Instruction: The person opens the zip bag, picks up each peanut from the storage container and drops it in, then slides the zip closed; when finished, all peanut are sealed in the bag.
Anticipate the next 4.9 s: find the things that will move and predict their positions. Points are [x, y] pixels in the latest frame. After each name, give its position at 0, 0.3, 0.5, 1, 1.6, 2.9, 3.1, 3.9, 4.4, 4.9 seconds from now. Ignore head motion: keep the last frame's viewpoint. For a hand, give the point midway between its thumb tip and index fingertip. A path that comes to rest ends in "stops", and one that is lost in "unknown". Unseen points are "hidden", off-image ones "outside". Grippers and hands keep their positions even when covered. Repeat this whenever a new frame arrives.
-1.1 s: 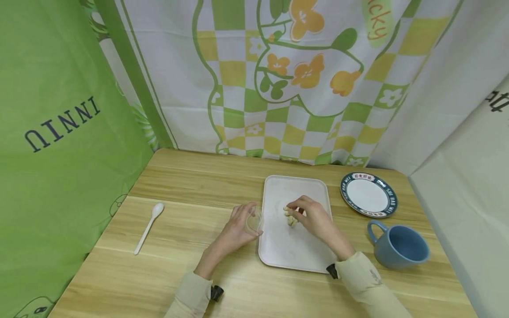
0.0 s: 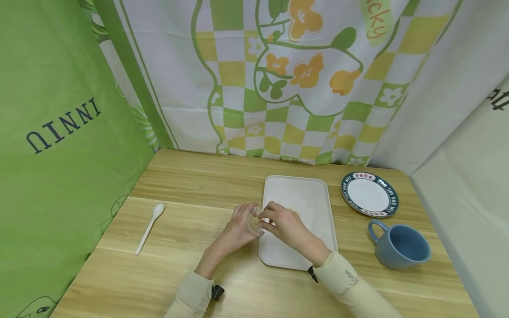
peanut in shell: [295, 218] [295, 218] [295, 218] [295, 218] [296, 217] [271, 213] [265, 215] hidden hidden hidden
right hand: [263, 222] [279, 209] [295, 206] [299, 212] [301, 214] [277, 210] [272, 214] [275, 209] [300, 219] [299, 222]

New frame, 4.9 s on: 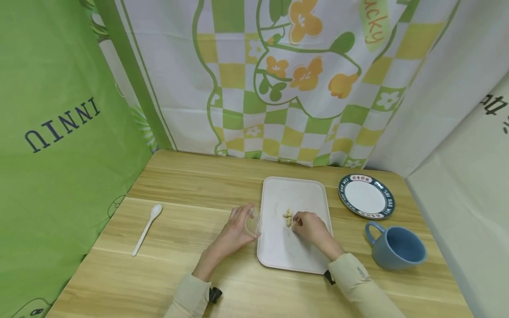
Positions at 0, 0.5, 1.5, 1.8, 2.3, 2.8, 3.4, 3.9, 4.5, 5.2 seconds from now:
peanut in shell: [293, 226] [294, 221] [261, 219] [257, 222] hidden hidden hidden hidden hidden hidden
peanut in shell: [286, 216] [286, 216] [286, 216] [286, 216] [286, 216] [286, 216] [287, 214] [286, 211] [270, 210] [256, 219]
right hand: [297, 223] [297, 220] [266, 218] [261, 221] [275, 207] [291, 213] [292, 212] [289, 210] [275, 211] [259, 219]

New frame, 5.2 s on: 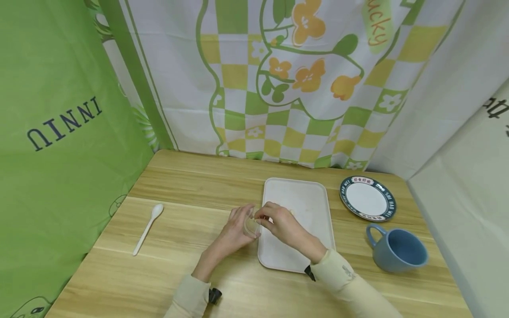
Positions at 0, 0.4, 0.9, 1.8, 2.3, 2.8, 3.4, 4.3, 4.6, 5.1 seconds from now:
peanut in shell: [287, 222] [287, 222] [287, 222] [284, 218] [280, 213] [269, 211] [260, 219] hidden hidden hidden
right hand: [260, 219] [269, 210] [287, 220] [287, 219] [284, 213] [273, 211] [264, 219] [286, 202] [294, 207] [292, 211]

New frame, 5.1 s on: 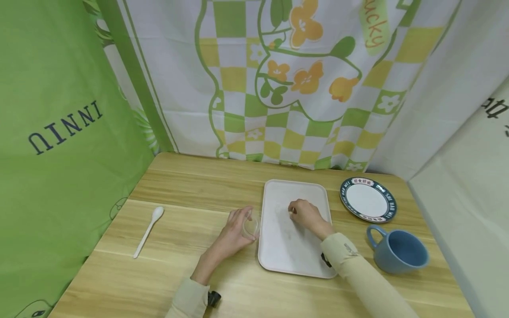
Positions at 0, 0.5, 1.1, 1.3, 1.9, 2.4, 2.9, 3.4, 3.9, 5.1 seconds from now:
peanut in shell: [291, 213] [289, 211] [275, 212] [267, 216] [256, 222] hidden hidden hidden hidden hidden
left hand: [258, 222] [258, 222] [258, 221] [259, 221] [258, 220] [259, 220] [257, 219] [253, 216] [246, 215] [235, 216]
right hand: [292, 212] [292, 211] [277, 212] [271, 214] [261, 222] [259, 224] [263, 219] [255, 228] [255, 226] [258, 215]

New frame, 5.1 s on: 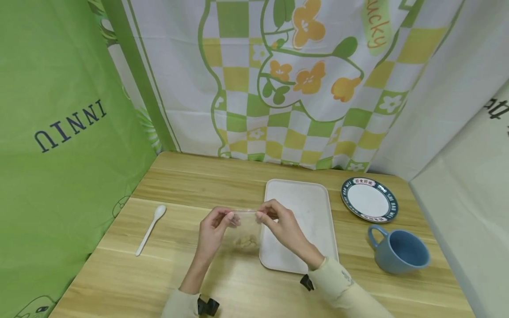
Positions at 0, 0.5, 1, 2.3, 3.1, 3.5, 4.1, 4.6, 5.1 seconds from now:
left hand: [237, 214] [249, 221] [250, 223] [247, 222] [251, 223] [251, 224] [247, 223] [243, 219] [237, 203]
right hand: [260, 214] [253, 222] [253, 224] [261, 220] [258, 224] [258, 224] [259, 224] [265, 223] [277, 209]

